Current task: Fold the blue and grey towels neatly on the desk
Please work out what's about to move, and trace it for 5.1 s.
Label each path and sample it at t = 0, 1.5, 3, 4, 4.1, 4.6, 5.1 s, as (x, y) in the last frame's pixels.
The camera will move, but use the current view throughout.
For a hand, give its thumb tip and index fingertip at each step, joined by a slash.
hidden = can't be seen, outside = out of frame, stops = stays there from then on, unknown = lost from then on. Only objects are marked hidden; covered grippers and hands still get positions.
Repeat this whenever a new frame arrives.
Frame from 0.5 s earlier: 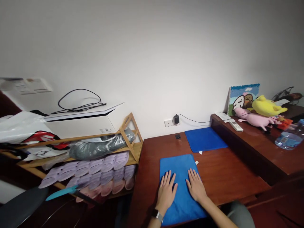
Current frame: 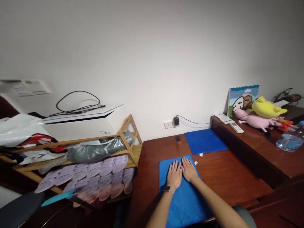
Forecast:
left hand: (180, 171)/(179, 163) (176, 179)/(174, 170) (161, 171)/(159, 163) (167, 193)/(165, 181) (175, 197)/(173, 183) (202, 197)/(199, 183) (155, 205)/(151, 192)
right hand: (183, 167)/(183, 160) (189, 172)/(190, 164) (188, 167)/(191, 159) (196, 188)/(196, 176) (198, 196)/(198, 182) stops

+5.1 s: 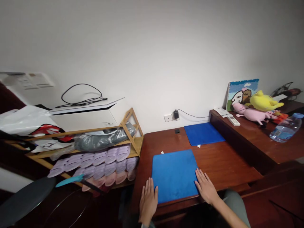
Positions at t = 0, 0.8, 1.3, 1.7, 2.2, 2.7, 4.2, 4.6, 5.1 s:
left hand: (155, 189)/(152, 178) (182, 175)/(180, 165) (162, 176)/(158, 167) (159, 177)/(155, 168) (173, 169)/(172, 159) (171, 160)/(166, 154) (163, 173)/(157, 164) (161, 173)/(156, 164) (197, 183)/(194, 170)
right hand: (194, 181)/(195, 171) (189, 169)/(191, 161) (190, 169)/(191, 161) (188, 159)/(190, 152) (188, 157)/(188, 151) (188, 157)/(189, 150) (190, 165)/(191, 158) (192, 176)/(193, 166) (194, 181)/(193, 170)

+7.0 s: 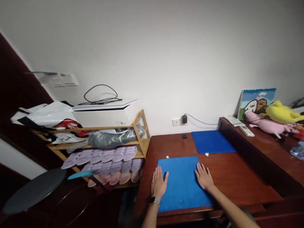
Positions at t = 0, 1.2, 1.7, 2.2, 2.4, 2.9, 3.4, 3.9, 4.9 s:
left hand: (167, 173)/(160, 165) (164, 165)/(159, 158) (162, 216)/(164, 203) (146, 214)/(160, 205) (148, 185)/(153, 179) (164, 155)/(165, 155) (176, 170)/(174, 163) (202, 167)/(199, 160) (200, 167)/(197, 158)
right hand: (196, 170)/(197, 162) (194, 163)/(195, 156) (212, 205)/(205, 197) (220, 205)/(213, 199) (229, 180)/(222, 173) (203, 153)/(199, 152) (197, 166)/(198, 159) stops

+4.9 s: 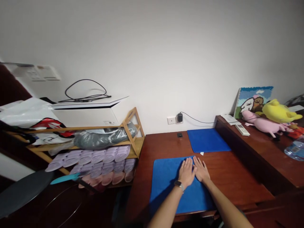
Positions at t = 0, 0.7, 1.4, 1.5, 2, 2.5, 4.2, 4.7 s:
light blue towel: (178, 184) (178, 184) (178, 184) (178, 184) (178, 184) (178, 184) (179, 190) (198, 226)
left hand: (194, 168)/(192, 159) (161, 168)/(157, 161) (182, 187)/(179, 174) (164, 187)/(161, 175) (174, 190)/(172, 177) (189, 178)/(188, 167) unknown
right hand: (194, 167)/(193, 159) (194, 165)/(194, 158) (198, 189)/(198, 177) (198, 189)/(199, 177) (195, 174)/(195, 165) (193, 165)/(193, 158) (219, 219)/(208, 213) (263, 195)/(240, 184)

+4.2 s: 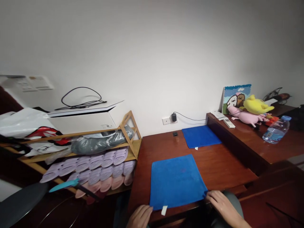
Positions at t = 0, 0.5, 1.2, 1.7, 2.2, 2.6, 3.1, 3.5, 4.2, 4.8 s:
light blue towel: (176, 181) (190, 197) (208, 179) (202, 117) (199, 133) (199, 135) (196, 142) (190, 163) (183, 176) (183, 176)
right hand: (213, 200)/(203, 196) (239, 169)/(223, 164) (249, 158)/(240, 159) (224, 115)/(219, 114) unknown

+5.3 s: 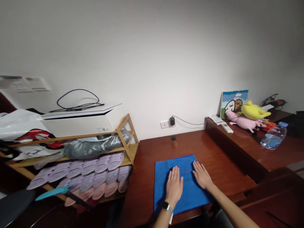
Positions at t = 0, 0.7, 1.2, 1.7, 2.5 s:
left hand: (180, 179)/(178, 168) (191, 164)/(188, 158) (163, 163)/(162, 158) (183, 174)/(182, 165) (158, 212)/(161, 200)
right hand: (192, 171)/(192, 163) (193, 164)/(192, 157) (192, 164)/(192, 157) (192, 164)/(192, 157) (215, 196)/(217, 206)

